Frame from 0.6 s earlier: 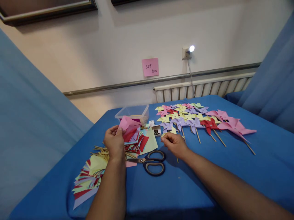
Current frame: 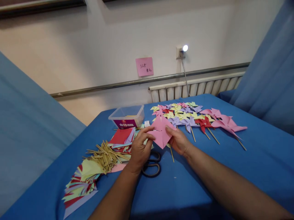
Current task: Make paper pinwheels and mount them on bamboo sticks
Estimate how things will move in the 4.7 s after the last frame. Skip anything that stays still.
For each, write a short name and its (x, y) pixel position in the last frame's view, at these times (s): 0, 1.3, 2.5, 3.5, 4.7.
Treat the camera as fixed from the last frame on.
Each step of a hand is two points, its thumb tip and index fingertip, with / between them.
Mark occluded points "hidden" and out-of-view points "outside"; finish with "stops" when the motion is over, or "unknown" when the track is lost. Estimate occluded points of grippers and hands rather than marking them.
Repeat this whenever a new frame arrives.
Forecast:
pink paper square: (161, 131) (154, 131) stops
left hand: (152, 138)/(154, 140) (155, 129)/(154, 127) (152, 130)/(151, 127) (158, 132)/(157, 130) (160, 134)/(159, 130)
right hand: (167, 125)/(160, 125) (162, 130)/(166, 137) (164, 135)/(162, 126) (161, 135)/(163, 137) (161, 135)/(163, 137)

